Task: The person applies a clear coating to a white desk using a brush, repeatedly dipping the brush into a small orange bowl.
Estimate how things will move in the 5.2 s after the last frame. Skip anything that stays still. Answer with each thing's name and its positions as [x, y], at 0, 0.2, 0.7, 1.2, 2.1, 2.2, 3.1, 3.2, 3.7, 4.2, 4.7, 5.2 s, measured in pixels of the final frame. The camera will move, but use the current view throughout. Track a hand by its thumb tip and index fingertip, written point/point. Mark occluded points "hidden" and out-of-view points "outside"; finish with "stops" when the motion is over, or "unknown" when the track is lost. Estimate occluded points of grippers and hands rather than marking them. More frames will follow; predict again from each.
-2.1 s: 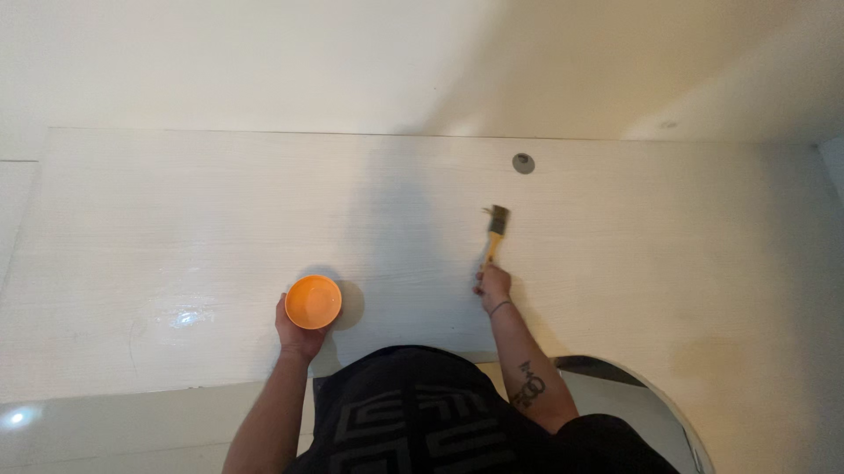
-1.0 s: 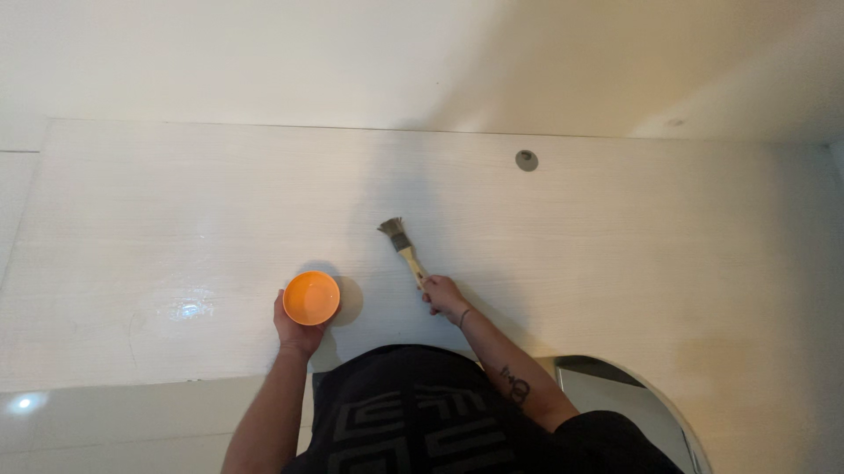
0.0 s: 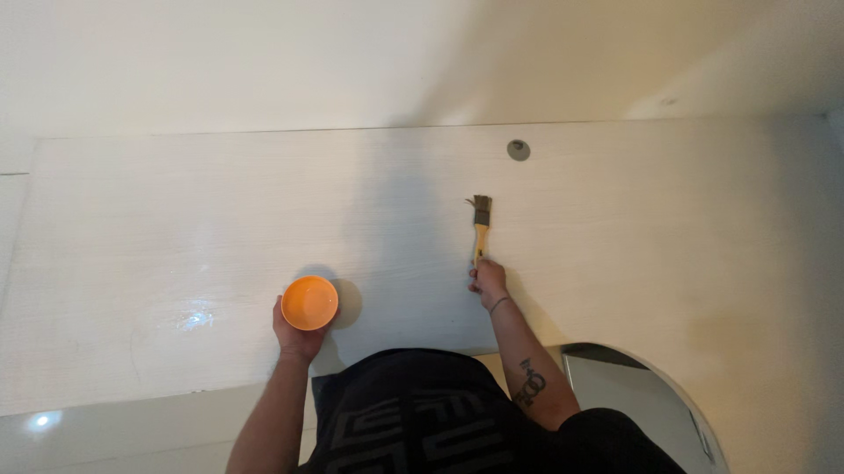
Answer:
small orange bowl: [309, 303] [308, 299] [311, 298] [319, 293] [373, 303] [378, 303] [392, 305] [391, 307] [363, 306] [332, 312] [314, 329] [321, 340]
paintbrush with wooden handle: [481, 232] [477, 235] [451, 236] [453, 262] [567, 292] [573, 298] [519, 322] [512, 317] [486, 278] [471, 241] [455, 213] [399, 228]
left hand: [277, 300]/[305, 284] [277, 295]/[304, 281] [279, 293]/[308, 278] [289, 287]/[319, 274] [347, 292]/[373, 284] [353, 291]/[379, 284] [367, 292]/[395, 286] [366, 291]/[391, 286] [334, 293]/[360, 285] [301, 304]/[329, 290] [280, 327]/[305, 308] [287, 338]/[313, 320]
right hand: [479, 257]/[471, 262] [471, 264]/[463, 268] [450, 266]/[443, 273] [459, 294]/[453, 302] [571, 315]/[559, 322] [575, 323]/[565, 329] [532, 358]/[523, 363] [524, 352]/[514, 357] [500, 309]/[492, 317] [478, 270]/[471, 277] [455, 234]/[451, 246] [412, 254]/[411, 267]

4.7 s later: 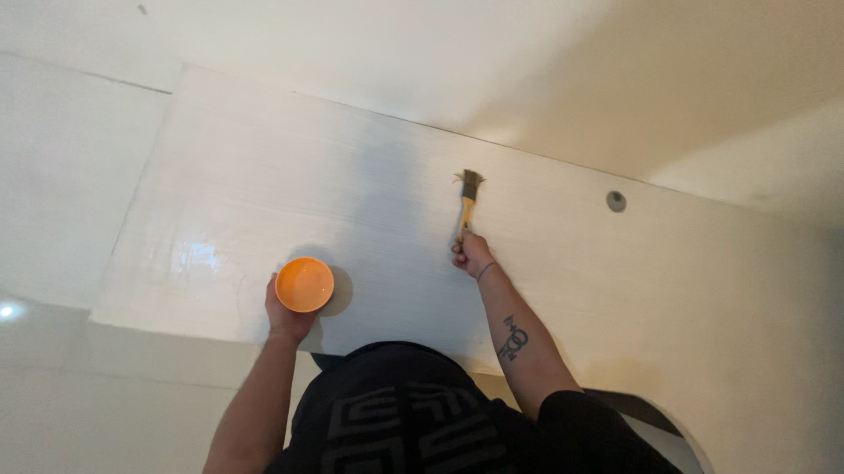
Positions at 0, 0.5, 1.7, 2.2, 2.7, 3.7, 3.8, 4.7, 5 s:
small orange bowl: [305, 284] [309, 297] [238, 398] [256, 413] [206, 470] outside outside [272, 339] [303, 295]
paintbrush with wooden handle: [467, 207] [409, 209] [296, 304] [296, 254] [260, 260] [214, 276] [222, 265] [369, 199] [412, 194]
left hand: [273, 274]/[301, 263] [277, 287]/[306, 277] [199, 417]/[225, 378] [219, 435]/[241, 394] outside/[184, 456] outside outside [238, 351]/[262, 319] [268, 296]/[296, 272]
right hand: [463, 228]/[456, 238] [416, 238]/[413, 251] [335, 309]/[348, 319] [329, 263]/[338, 278] [281, 279]/[288, 293] [244, 279]/[257, 294] [251, 269]/[263, 284] [390, 217]/[392, 233] [428, 214]/[425, 230]

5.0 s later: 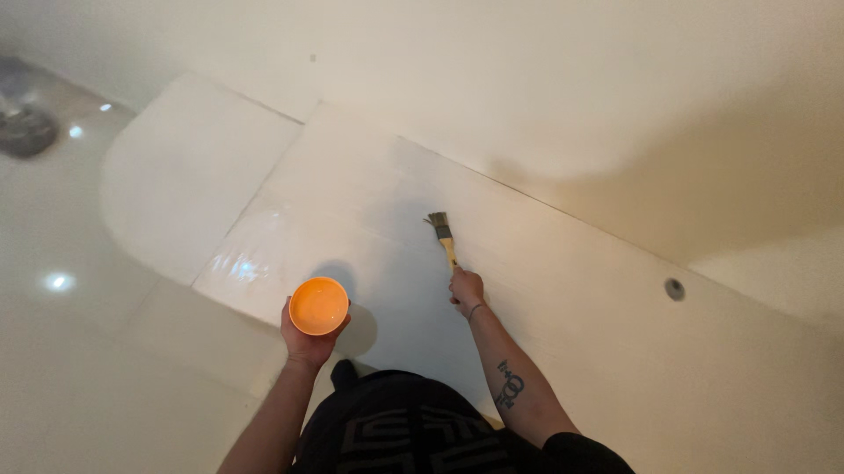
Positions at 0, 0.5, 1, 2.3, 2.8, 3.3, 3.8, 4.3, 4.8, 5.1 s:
small orange bowl: [319, 307] [361, 279] [382, 272] [371, 257] [371, 260] stops
paintbrush with wooden handle: [447, 244] [493, 251] [533, 263] [567, 270] [594, 276] [576, 281] [541, 267] [516, 262] [513, 272] [516, 275]
left hand: [288, 298]/[320, 284] [338, 264]/[364, 259] [366, 256]/[388, 254] [352, 242]/[373, 239] [353, 244]/[375, 239] [359, 243]/[380, 241] stops
right hand: [457, 266]/[450, 281] [498, 274]/[488, 286] [530, 286]/[518, 296] [563, 291]/[550, 299] [588, 295]/[573, 302] [565, 298]/[551, 305] [532, 285]/[517, 295] [511, 286]/[499, 298] [512, 300]/[503, 313] [519, 304]/[510, 317]

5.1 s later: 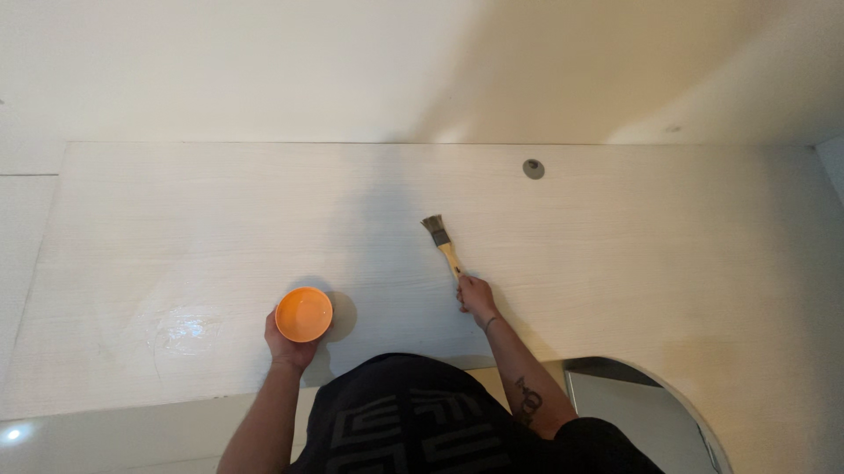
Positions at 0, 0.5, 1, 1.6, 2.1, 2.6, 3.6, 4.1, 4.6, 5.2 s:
small orange bowl: [303, 315] [305, 316] [306, 315] [305, 316] [306, 313] [311, 317] [316, 320] [275, 323] [310, 322] [304, 313]
paintbrush with wooden handle: [446, 249] [482, 246] [502, 240] [526, 239] [526, 247] [489, 253] [459, 277] [462, 284] [472, 270] [503, 266]
left hand: [274, 308]/[299, 293] [278, 308]/[302, 293] [279, 308]/[304, 294] [277, 309]/[300, 295] [278, 306]/[302, 293] [284, 307]/[308, 296] [291, 308]/[314, 297] [245, 320]/[267, 300] [284, 312]/[306, 299] [280, 301]/[302, 291]
right hand: [461, 275]/[458, 291] [495, 269]/[489, 284] [511, 263]/[504, 276] [530, 261]/[520, 271] [526, 270]/[513, 281] [488, 276]/[479, 290] [472, 307]/[468, 324] [479, 313]/[477, 329] [488, 299]/[482, 314] [508, 294]/[497, 308]

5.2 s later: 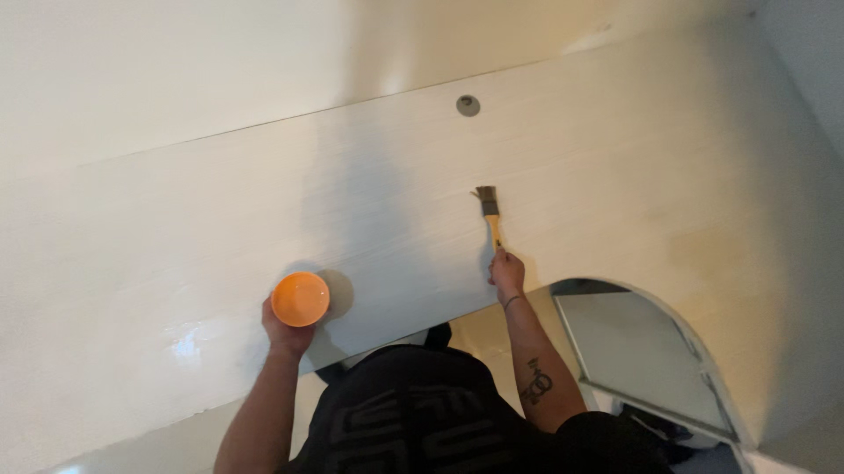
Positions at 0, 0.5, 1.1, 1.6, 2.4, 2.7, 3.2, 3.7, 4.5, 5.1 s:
small orange bowl: [299, 300] [319, 299] [326, 300] [327, 304] [293, 298] [280, 299] [286, 298] [292, 300] stops
paintbrush with wooden handle: [492, 220] [474, 234] [445, 237] [434, 246] [464, 208] [491, 195] [456, 187] [407, 181] [425, 185] [447, 178]
left hand: [271, 292]/[293, 279] [293, 291]/[312, 281] [295, 292]/[322, 280] [297, 296]/[326, 283] [260, 298]/[284, 278] [248, 302]/[270, 278] [251, 301]/[275, 280] [258, 301]/[282, 281] stops
right hand: [500, 248]/[492, 263] [477, 265]/[470, 279] [454, 269]/[451, 283] [447, 274]/[443, 280] [468, 224]/[461, 232] [496, 211]/[499, 205] [461, 203]/[461, 191] [416, 193]/[413, 183] [431, 199]/[428, 209] [447, 190]/[442, 201]

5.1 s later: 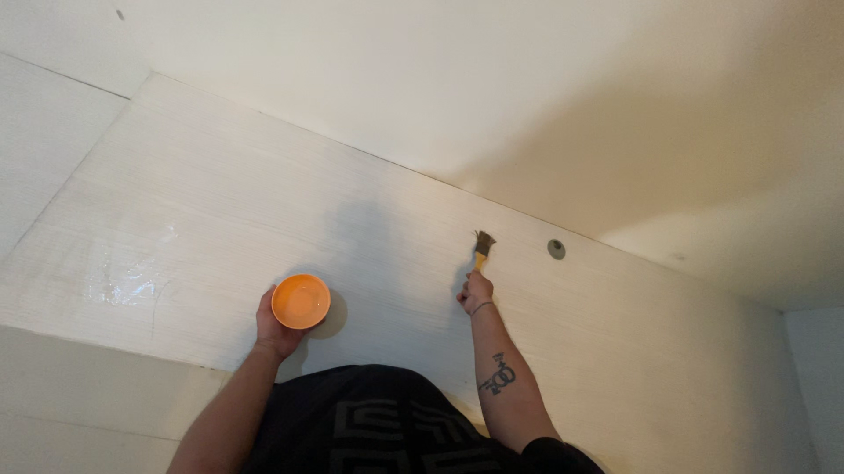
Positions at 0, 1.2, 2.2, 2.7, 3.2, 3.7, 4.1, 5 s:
small orange bowl: [301, 302] [281, 294] [283, 289] [289, 286] [299, 285] [297, 280] [296, 279] [311, 278]
paintbrush with wooden handle: [480, 257] [410, 242] [458, 253] [474, 266] [448, 264] [426, 262] [416, 269] [454, 266]
left hand: [271, 285]/[303, 279] [250, 279]/[283, 274] [256, 276]/[283, 267] [261, 276]/[290, 265] [272, 273]/[298, 265] [274, 264]/[301, 261] [272, 259]/[299, 258] [285, 260]/[311, 258]
right hand: [475, 267]/[466, 274] [409, 258]/[400, 267] [457, 268]/[449, 275] [470, 279]/[460, 286] [441, 280]/[432, 286] [423, 280]/[414, 288] [420, 290]/[411, 297] [457, 285]/[449, 293]

